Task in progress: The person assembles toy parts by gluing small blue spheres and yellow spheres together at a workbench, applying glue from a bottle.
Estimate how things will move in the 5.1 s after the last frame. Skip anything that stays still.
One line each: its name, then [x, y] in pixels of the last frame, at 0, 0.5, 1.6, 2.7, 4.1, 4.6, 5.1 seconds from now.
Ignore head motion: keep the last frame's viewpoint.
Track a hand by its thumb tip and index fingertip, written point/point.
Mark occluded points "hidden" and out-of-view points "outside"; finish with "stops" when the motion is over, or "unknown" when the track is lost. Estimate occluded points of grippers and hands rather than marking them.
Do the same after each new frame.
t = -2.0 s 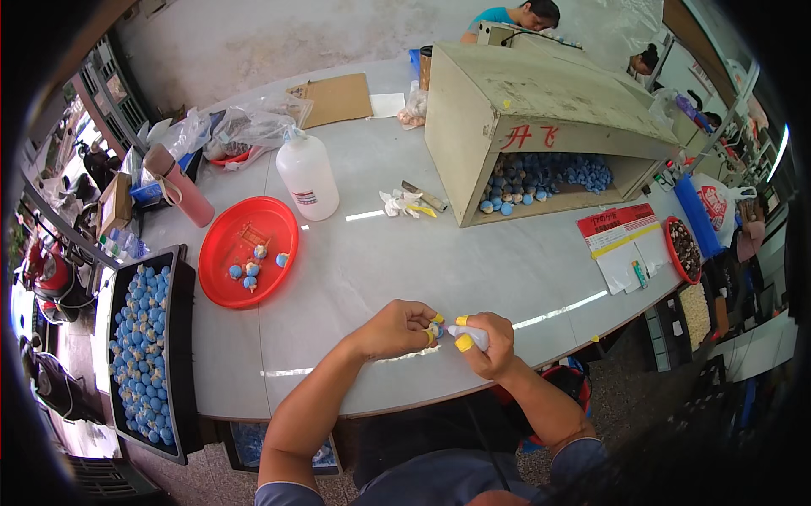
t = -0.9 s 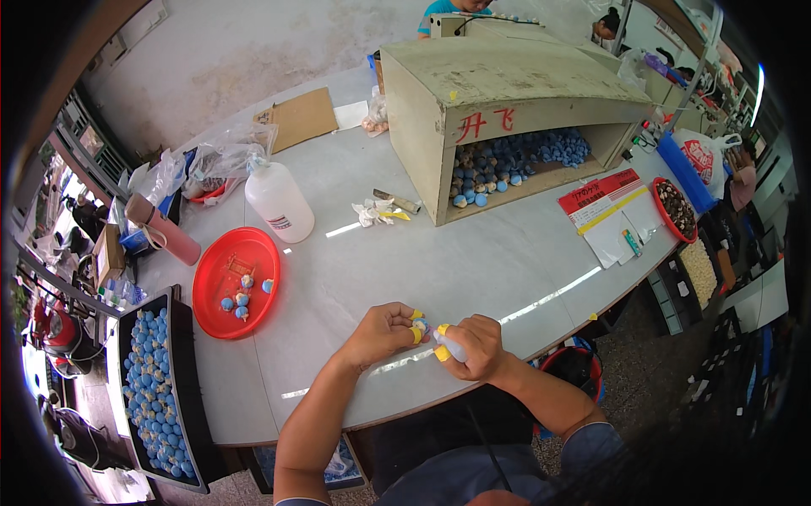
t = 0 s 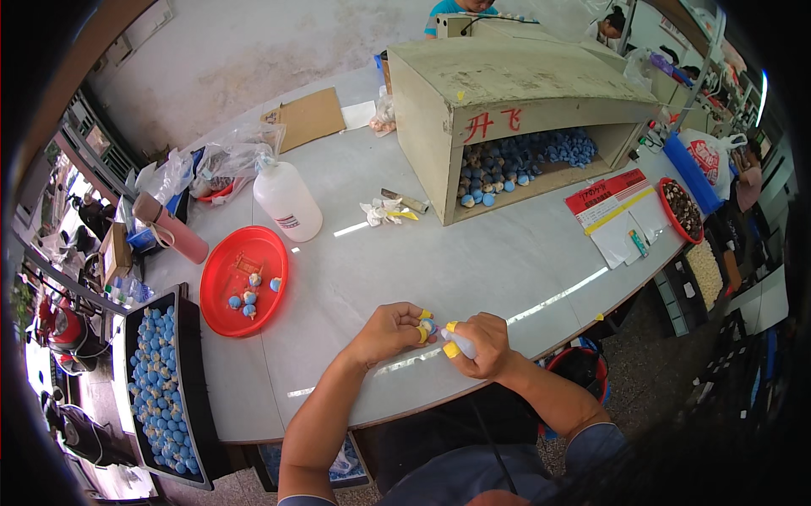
small glue squeeze bottle: [460, 343] [509, 305] [636, 264] hidden [635, 264] stops
blue and cream toy head: [428, 328] [424, 317] [416, 310] [410, 290] [400, 283] stops
small blue toy cap: hidden hidden hidden [492, 220] [409, 281] stops
left hand: [425, 332]/[431, 318] [423, 319]/[425, 310] [418, 315]/[417, 301] [414, 294]/[409, 281] [401, 284]/[397, 275] stops
right hand: [448, 341]/[455, 328] [500, 309]/[508, 288] [627, 260]/[641, 249] [499, 220]/[495, 207] [419, 287]/[414, 272] stops

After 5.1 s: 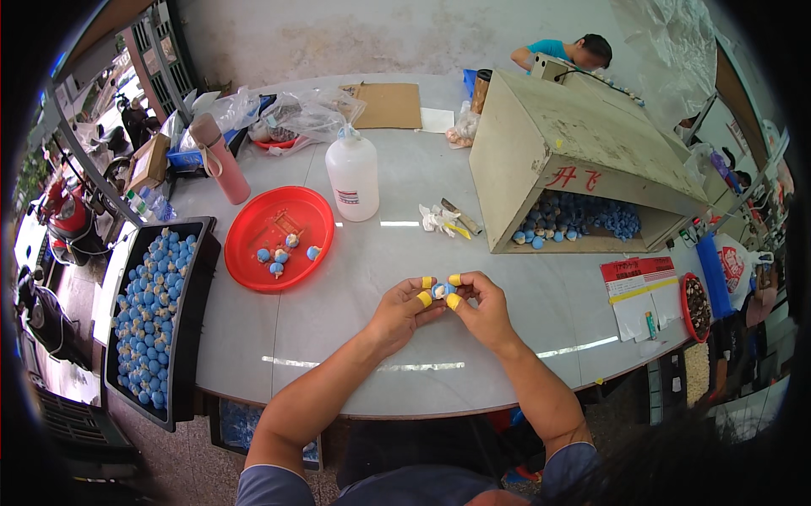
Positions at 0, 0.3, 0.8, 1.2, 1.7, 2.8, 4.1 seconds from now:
blue and cream toy head: [438, 291] [441, 294] [441, 295] [441, 295] [445, 296] [443, 314] [445, 303]
small blue toy cap: [449, 290] [447, 293] [446, 293] [446, 294] [447, 295] [445, 313] [446, 300]
left hand: [431, 293]/[436, 282] [435, 298]/[437, 282] [437, 300]/[438, 285] [437, 300]/[439, 287] [437, 295]/[439, 283] [440, 298]/[440, 309] [439, 290]/[440, 298]
right hand: [451, 296]/[452, 282] [450, 299]/[453, 284] [451, 302]/[454, 286] [454, 300]/[454, 286] [450, 297]/[451, 285] [451, 293]/[453, 309] [455, 286]/[452, 298]

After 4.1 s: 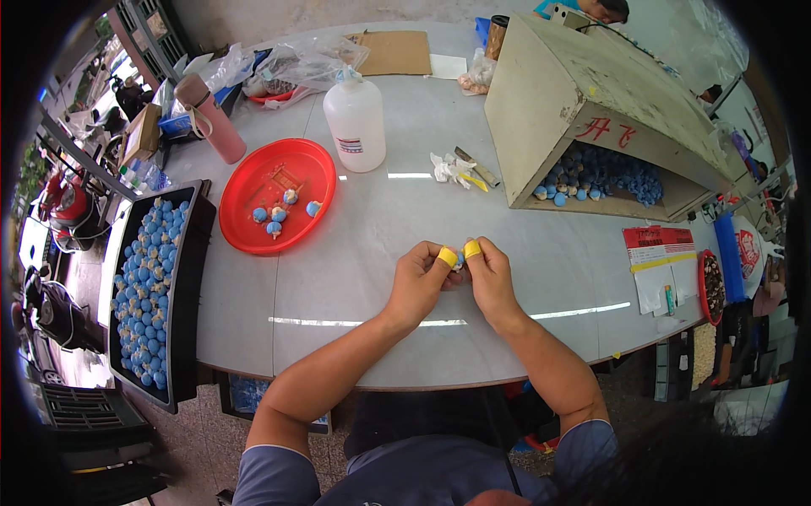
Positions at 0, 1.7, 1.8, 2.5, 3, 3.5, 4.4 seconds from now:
left hand: [452, 249]/[453, 257] [443, 267]/[442, 255] [443, 266]/[442, 254] [443, 258]/[443, 251] [444, 262]/[442, 255] stops
right hand: [470, 244]/[467, 257] [465, 264]/[460, 253] stops

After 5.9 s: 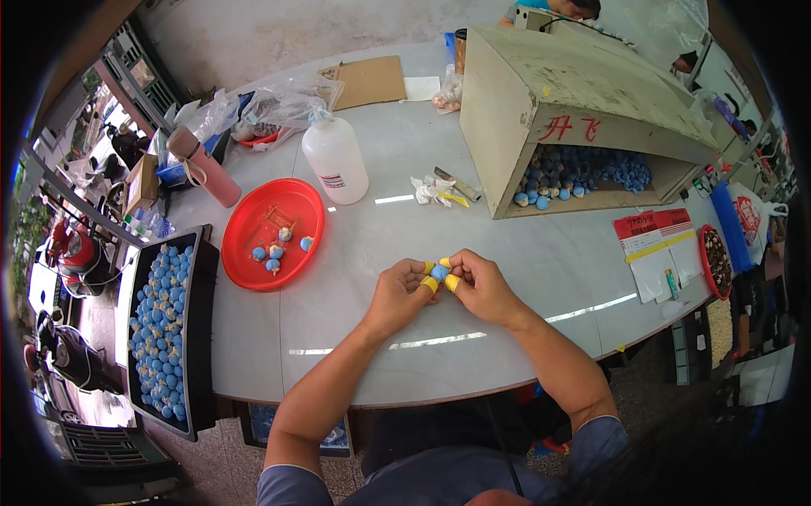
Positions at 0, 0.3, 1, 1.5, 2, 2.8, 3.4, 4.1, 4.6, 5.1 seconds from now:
small glue squeeze bottle: [673, 309] [673, 309] [673, 309] [673, 309] [673, 309] [673, 309] [673, 309] [637, 284] [499, 322] [497, 337]
blue and cream toy head: [438, 273] [439, 273] [439, 274] [437, 277] [391, 242] [296, 257] stops
small blue toy cap: [441, 271] [440, 270] [440, 271] [440, 276] [393, 240] [295, 259] stops
blue and cream toy head: hidden hidden hidden hidden hidden [503, 233] [423, 279] [448, 283] [451, 309] [458, 321]
left hand: [434, 278]/[434, 269] [434, 279]/[432, 269] [433, 278]/[431, 267] [434, 281]/[432, 273] [393, 247]/[395, 243] [425, 263]/[427, 248] [433, 287]/[428, 271] [443, 282]/[448, 273] [453, 310]/[455, 298] [458, 327]/[461, 313]
right hand: [450, 278]/[447, 269] [451, 278]/[448, 269] [454, 277]/[447, 266] [457, 282]/[447, 272] [468, 252]/[464, 236] [514, 232]/[516, 213] [522, 283]/[532, 263] [623, 278]/[634, 278] [482, 318]/[490, 299] [481, 331]/[490, 317]

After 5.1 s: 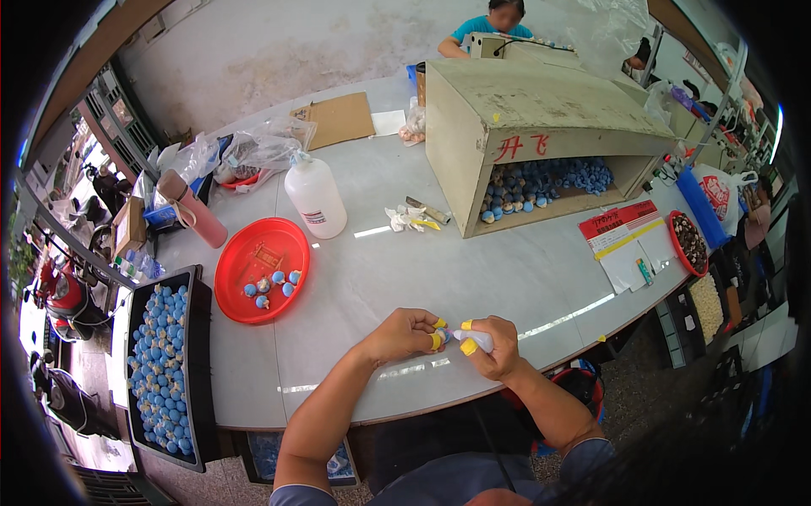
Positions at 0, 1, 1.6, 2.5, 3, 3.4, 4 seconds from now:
small glue squeeze bottle: [476, 340] [467, 344] [468, 341] [468, 342] [469, 342] [472, 343] [512, 326]
left hand: [442, 340]/[445, 328] [437, 327]/[439, 319] [438, 329]/[440, 321] [437, 328]/[439, 320] [437, 328]/[439, 321] [437, 327]/[438, 320] [434, 321]/[439, 318]
right hand: [463, 341]/[470, 327] [456, 343]/[464, 332] [457, 341]/[464, 331] [457, 342]/[463, 332] [457, 341]/[463, 331] [458, 341]/[465, 331] [494, 328]/[506, 313]

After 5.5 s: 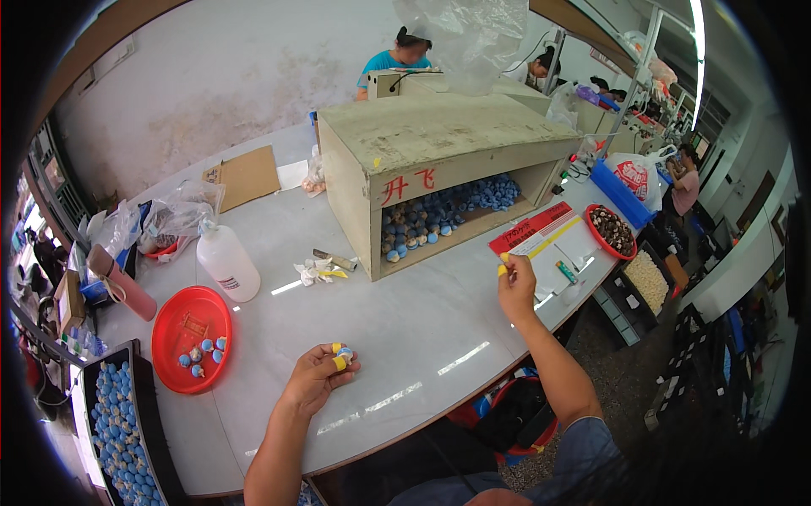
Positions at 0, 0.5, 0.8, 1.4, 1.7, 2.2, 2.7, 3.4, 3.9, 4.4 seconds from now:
blue and cream toy head: [345, 354] [353, 354] [349, 343] [345, 332] [348, 330] [352, 334] stops
small blue toy cap: hidden hidden [445, 252] [350, 326] [354, 324] [359, 329] [356, 336] stops
left hand: [346, 356]/[346, 349] [352, 356]/[352, 348] [350, 347]/[346, 339] [343, 332]/[340, 327] [338, 333]/[341, 327] [343, 338]/[349, 329] [346, 340]/[353, 332] stops
right hand: [508, 268]/[510, 256] [479, 222]/[472, 207] [449, 256]/[444, 240] [356, 331]/[348, 317] [360, 329]/[352, 317] [368, 332]/[359, 320] [366, 337]/[360, 325] stops

